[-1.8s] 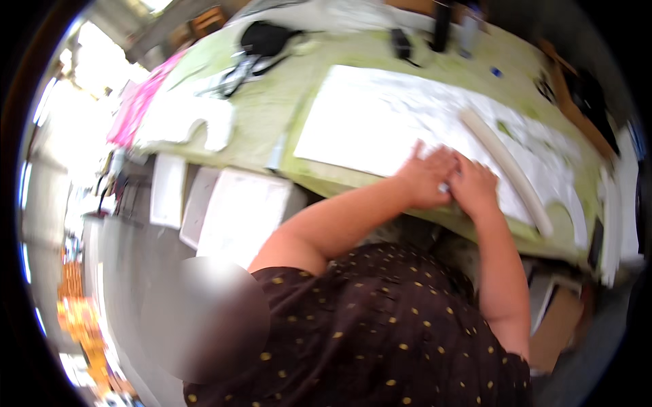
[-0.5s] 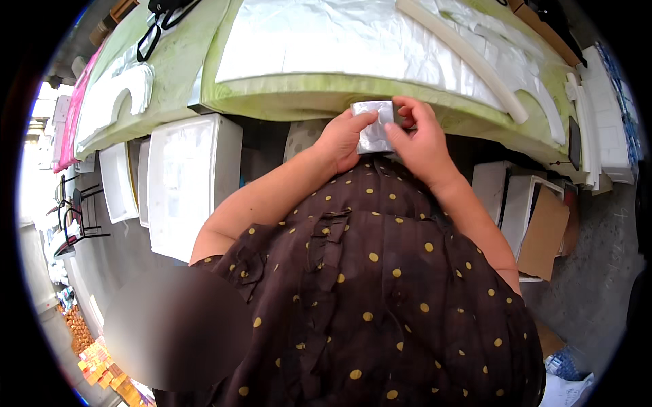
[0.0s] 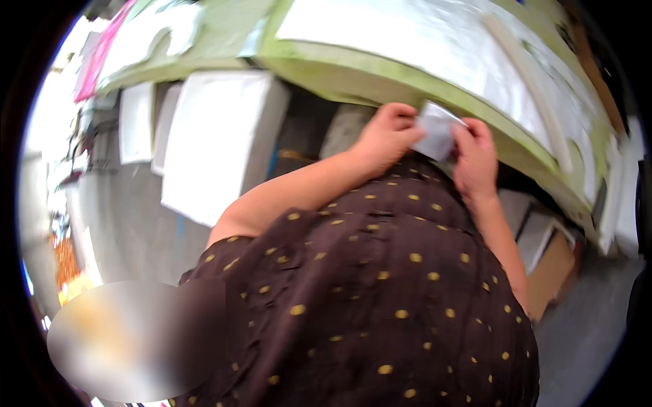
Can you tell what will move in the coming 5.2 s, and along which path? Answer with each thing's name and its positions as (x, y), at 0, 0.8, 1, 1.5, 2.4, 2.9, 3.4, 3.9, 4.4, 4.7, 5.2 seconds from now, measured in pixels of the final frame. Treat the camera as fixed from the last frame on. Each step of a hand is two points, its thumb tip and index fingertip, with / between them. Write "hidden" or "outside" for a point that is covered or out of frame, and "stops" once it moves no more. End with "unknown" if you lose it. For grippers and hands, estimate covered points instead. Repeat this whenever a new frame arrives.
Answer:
long cream tube: (537, 86) (537, 86) (537, 86) (537, 86) (509, 78) (513, 77) stops
folded white plastic apron: (437, 131) (185, 142) (195, 154) hidden hidden hidden hidden hidden hidden hidden hidden
thin white plastic apron: (458, 51) (458, 51) (458, 51) (458, 51) (458, 51) (458, 51) (458, 51) (465, 63) (520, 71) (520, 71) (496, 66)
left hand: (422, 132)/(412, 113) (180, 144)/(176, 137) (192, 156)/(188, 149) (184, 155)/(177, 143) (379, 30)/(370, 4) (394, 24)/outside (473, 81)/(473, 57) (469, 78)/(472, 56) (459, 58)/(467, 35) (535, 136)/(546, 125) (536, 114)/(530, 109)
right hand: (456, 126)/(456, 123) (446, 122)/(443, 117) (441, 124)/(439, 119) (513, 121)/(519, 110) (502, 124)/(510, 98) (504, 130)/(517, 104) (519, 61)/(526, 61) (575, 112)/(581, 110) (575, 146)/(581, 134) (536, 180)/(542, 174) (531, 161)/(540, 152)

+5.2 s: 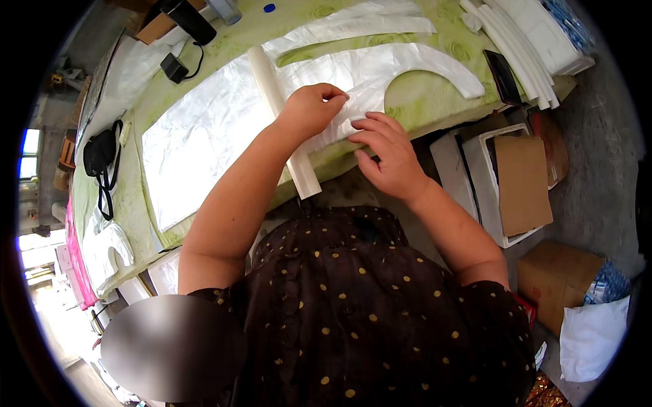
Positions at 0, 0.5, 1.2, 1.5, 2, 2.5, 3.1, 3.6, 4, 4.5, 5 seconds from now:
long cream tube: (279, 115) (279, 115) (279, 115) (279, 115) (279, 115) (279, 115) (265, 120) (254, 129) (256, 130) (256, 131) (236, 139)
thin white plastic apron: (267, 120) (265, 113) (270, 108) (264, 108) (260, 117) (247, 121) (247, 121) (223, 126) (240, 124) (222, 128) (191, 151)
left hand: (342, 101)/(341, 99) (328, 95)/(326, 93) (355, 98)/(348, 66) (403, 59)/(383, 30) (171, 130)/(171, 126) (238, 122)/(223, 104) (284, 123)/(287, 95) (274, 137)/(258, 103) (273, 141)/(259, 107) (271, 139)/(259, 106) (210, 144)/(209, 116)
right hand: (363, 152)/(357, 140) (358, 132)/(349, 120) (395, 60)/(412, 28) (381, 69)/(381, 37) (424, 54)/(439, 41) (340, 113)/(335, 96) (295, 167)/(282, 153) (279, 99)/(265, 84) (402, 18)/(415, 16) (328, 88)/(333, 65) (227, 145)/(221, 136)

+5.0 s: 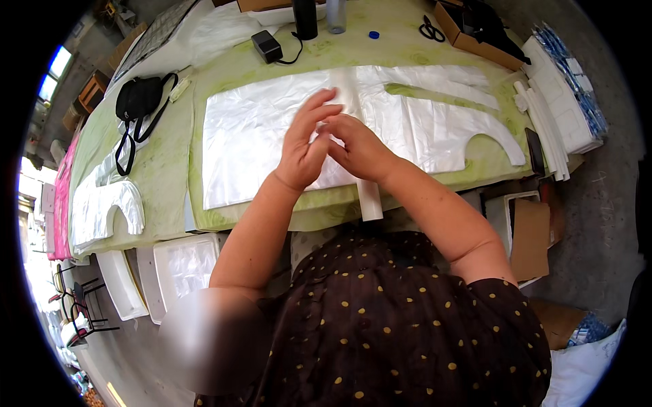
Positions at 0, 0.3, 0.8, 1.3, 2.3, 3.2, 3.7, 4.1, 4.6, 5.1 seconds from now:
long cream tube: (358, 140) (356, 141) (321, 143) (264, 155) (211, 163) (299, 147) (320, 142) (336, 147) (340, 146) (350, 155)
thin white plastic apron: (295, 132) (294, 131) (279, 137) (257, 147) (210, 149) (289, 130) (309, 124) (328, 130) (335, 134) (345, 148)
left hand: (322, 134)/(337, 108) (333, 127)/(334, 115) (333, 157)/(341, 145) (259, 164)/(250, 148) (231, 171)/(199, 156) (317, 158)/(312, 147) (352, 175)/(336, 151) (367, 182)/(347, 152) (357, 177)/(356, 155) (314, 99)/(303, 83)
right hand: (327, 143)/(321, 132) (367, 160)/(364, 142) (312, 217)/(305, 214) (375, 219)/(372, 215) (373, 227)/(368, 223) (333, 224)/(341, 166) (364, 225)/(361, 172) (371, 232)/(372, 170) (370, 224)/(370, 175) (383, 229)/(381, 183)

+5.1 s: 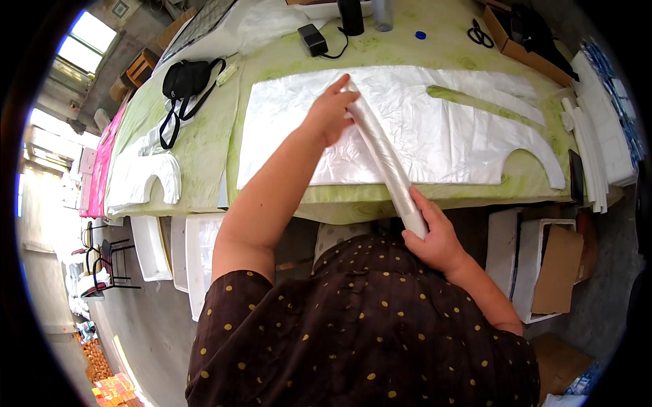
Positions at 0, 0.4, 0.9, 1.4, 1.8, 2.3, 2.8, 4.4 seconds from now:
long cream tube: (385, 155) (386, 162) (395, 172) (436, 226) (462, 263) (412, 176) (443, 107) (450, 120)
thin white plastic apron: (381, 148) (382, 155) (387, 161) (389, 155) (382, 148) (390, 173) (394, 177) (403, 205)
left hand: (356, 95)/(347, 78) (348, 99)/(345, 96) (346, 100)/(343, 107) (348, 102)/(342, 100) (355, 80)/(335, 63) (379, 209)/(403, 190) (375, 205)/(406, 189) (381, 207)/(396, 183)
right hand: (408, 234)/(413, 187) (419, 239)/(419, 196) (423, 248)/(431, 195) (474, 317)/(486, 280) (485, 327)/(494, 296) (472, 212)/(471, 183) (481, 151)/(483, 126) (414, 200)/(407, 196)

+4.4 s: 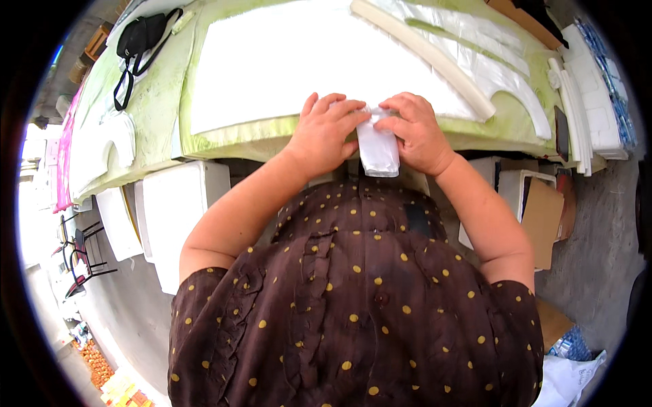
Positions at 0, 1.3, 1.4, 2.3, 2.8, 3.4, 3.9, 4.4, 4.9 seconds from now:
thin white plastic apron: (377, 137) (370, 86) (370, 87) (384, 107) (377, 103) (378, 109) (383, 85) (389, 90) (393, 81)
left hand: (352, 140)/(368, 113) (367, 114)/(364, 60) (367, 114)/(365, 61) (356, 115)/(380, 87) (361, 111)/(376, 94) (355, 109)/(373, 91) (367, 86)/(360, 83) (388, 100)/(393, 68) (385, 147)/(387, 130)
right hand: (389, 131)/(381, 126) (367, 74)/(377, 63) (369, 76)/(379, 64) (405, 118)/(389, 93) (385, 121)/(370, 103) (396, 122)/(392, 96) (398, 92)/(403, 95) (400, 87)/(404, 83) (397, 89)/(401, 66)

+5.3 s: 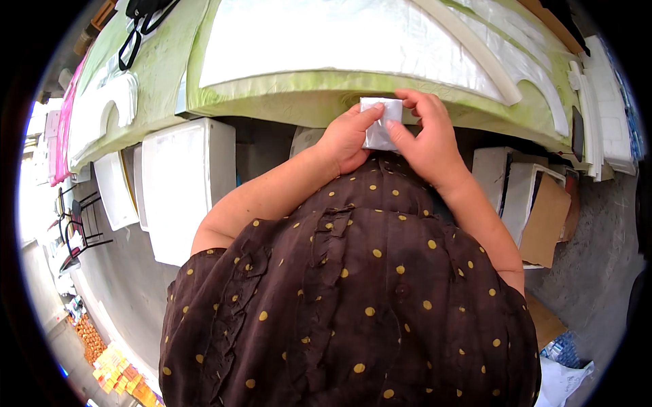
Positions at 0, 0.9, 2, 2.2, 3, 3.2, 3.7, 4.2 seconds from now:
long cream tube: (471, 41) (471, 41) (471, 41) (471, 41) (439, 43) stops
thin white plastic apron: (380, 123) (379, 116) (183, 239) hidden hidden hidden hidden hidden
left hand: (379, 103)/(389, 104) (366, 123)/(367, 115) (173, 234)/(173, 230) (171, 199)/(166, 193) (438, 76)/(448, 55) (439, 74)/(450, 56) (478, 81)/(472, 57) (483, 80)/(477, 60)
right hand: (393, 121)/(400, 95) (397, 98)/(396, 94) (399, 105)/(394, 99) (481, 75)/(485, 57) (441, 104)/(455, 79) (466, 108)/(476, 88) (480, 136)/(484, 121) (472, 137)/(473, 125)

